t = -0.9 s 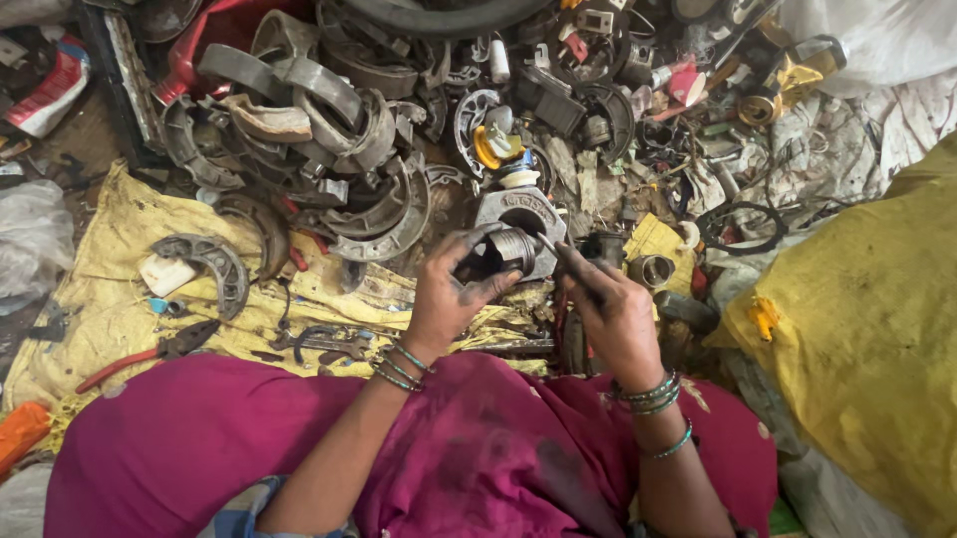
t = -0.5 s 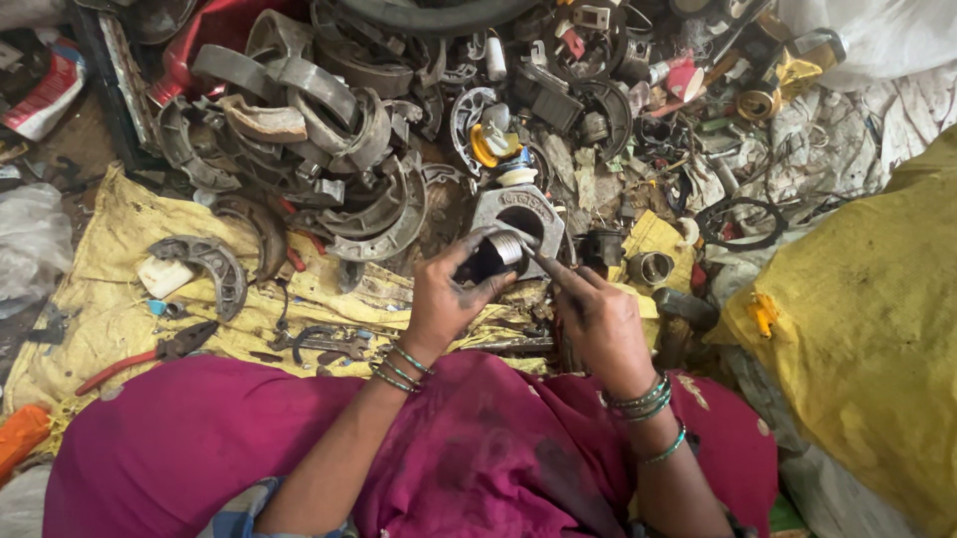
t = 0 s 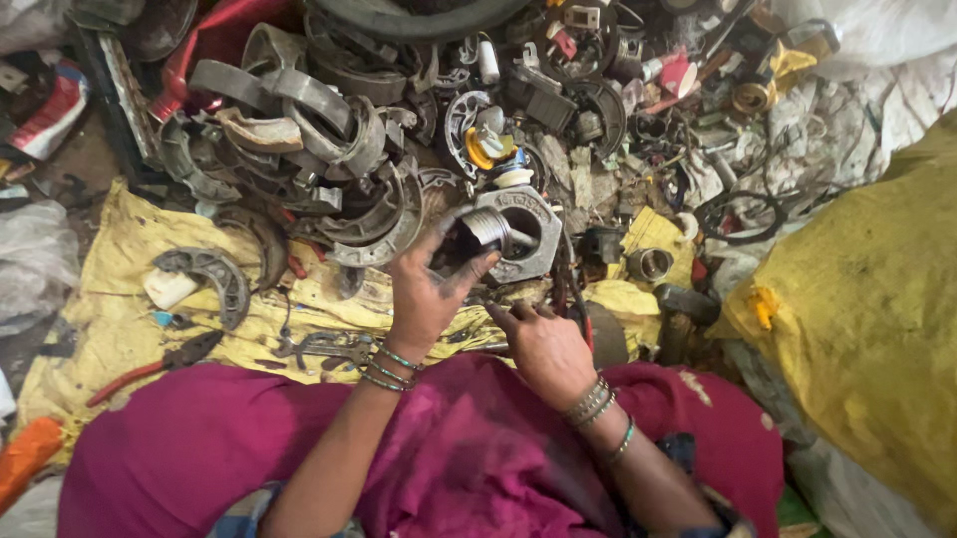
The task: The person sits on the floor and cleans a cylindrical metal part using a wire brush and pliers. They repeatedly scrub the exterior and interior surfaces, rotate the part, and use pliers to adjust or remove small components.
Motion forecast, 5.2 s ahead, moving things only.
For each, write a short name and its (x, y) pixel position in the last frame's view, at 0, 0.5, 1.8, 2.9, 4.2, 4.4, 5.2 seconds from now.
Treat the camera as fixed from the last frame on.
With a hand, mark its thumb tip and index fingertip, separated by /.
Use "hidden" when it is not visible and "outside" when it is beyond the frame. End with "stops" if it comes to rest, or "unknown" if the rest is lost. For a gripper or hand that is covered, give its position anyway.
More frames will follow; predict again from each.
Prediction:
cylindrical grooved metal piston: (474, 236) (490, 259) (449, 240) (474, 247) (464, 236) (468, 236) (476, 248)
thin dark-handled screwdriver: (505, 317) (548, 273) (522, 271) (539, 272) (532, 285) (530, 287) (539, 285)
left hand: (490, 259)/(467, 216) (487, 253)/(493, 240) (460, 246)/(448, 235) (485, 266)/(466, 230) (474, 258)/(456, 212) (478, 261)/(461, 212) (487, 273)/(471, 224)
right hand: (516, 329)/(487, 297) (526, 292)/(535, 247) (524, 303)/(520, 260) (538, 293)/(542, 260) (536, 307)/(540, 278) (532, 310)/(535, 282) (542, 305)/(542, 276)

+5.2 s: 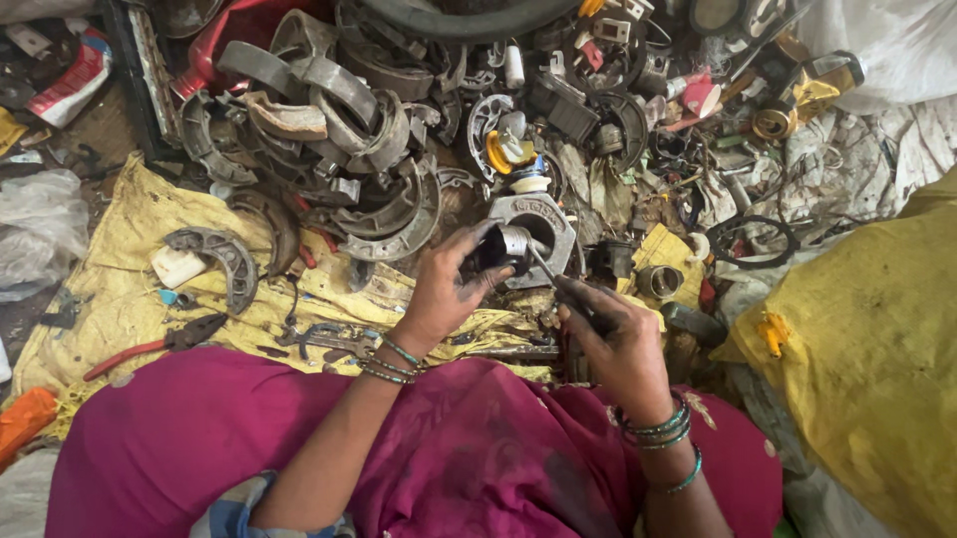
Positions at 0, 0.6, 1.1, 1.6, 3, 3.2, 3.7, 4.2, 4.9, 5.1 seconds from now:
cylindrical grooved metal piston: (501, 248) (537, 275) (499, 241) (507, 243) (462, 229) (458, 240) (470, 244) (462, 249) (474, 246) (512, 268)
thin dark-handled screwdriver: (562, 288) (588, 301) (559, 289) (529, 316) (540, 307) (549, 297) (539, 296) (522, 294) (527, 292) (550, 301)
left hand: (510, 273)/(497, 223) (542, 297)/(532, 243) (508, 261)/(488, 221) (514, 269)/(493, 217) (464, 231)/(449, 204) (463, 228)/(459, 222) (476, 240)/(468, 230) (462, 239)/(463, 224) (485, 255)/(473, 232) (530, 289)/(505, 243)
right hand: (563, 309)/(566, 280) (569, 305)/(580, 278) (562, 309)/(556, 279) (518, 324)/(518, 302) (530, 317)/(526, 289) (542, 311)/(544, 282) (537, 312)/(536, 285) (524, 316)/(525, 289) (514, 300)/(517, 276) (557, 283)/(537, 268)

